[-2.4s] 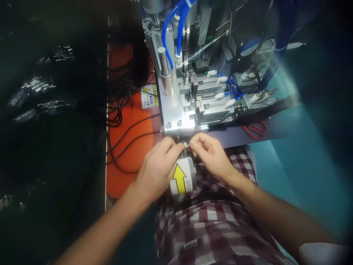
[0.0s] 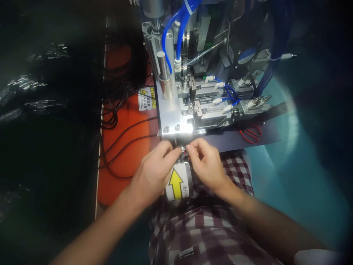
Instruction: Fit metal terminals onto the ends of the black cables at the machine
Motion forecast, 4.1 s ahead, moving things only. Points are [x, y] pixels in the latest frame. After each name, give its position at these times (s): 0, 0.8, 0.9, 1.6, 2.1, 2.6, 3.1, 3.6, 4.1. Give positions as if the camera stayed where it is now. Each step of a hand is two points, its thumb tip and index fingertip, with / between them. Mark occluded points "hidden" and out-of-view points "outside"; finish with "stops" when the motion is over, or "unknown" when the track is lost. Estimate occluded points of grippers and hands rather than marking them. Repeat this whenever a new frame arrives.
right hand: [187, 145]/[192, 154] [186, 144]/[188, 151] [187, 144]/[188, 151] [188, 147]/[188, 150] [188, 144]/[188, 153] [188, 147]/[186, 151] [187, 147]/[187, 151] [187, 146]/[189, 153] [189, 153]/[189, 157]

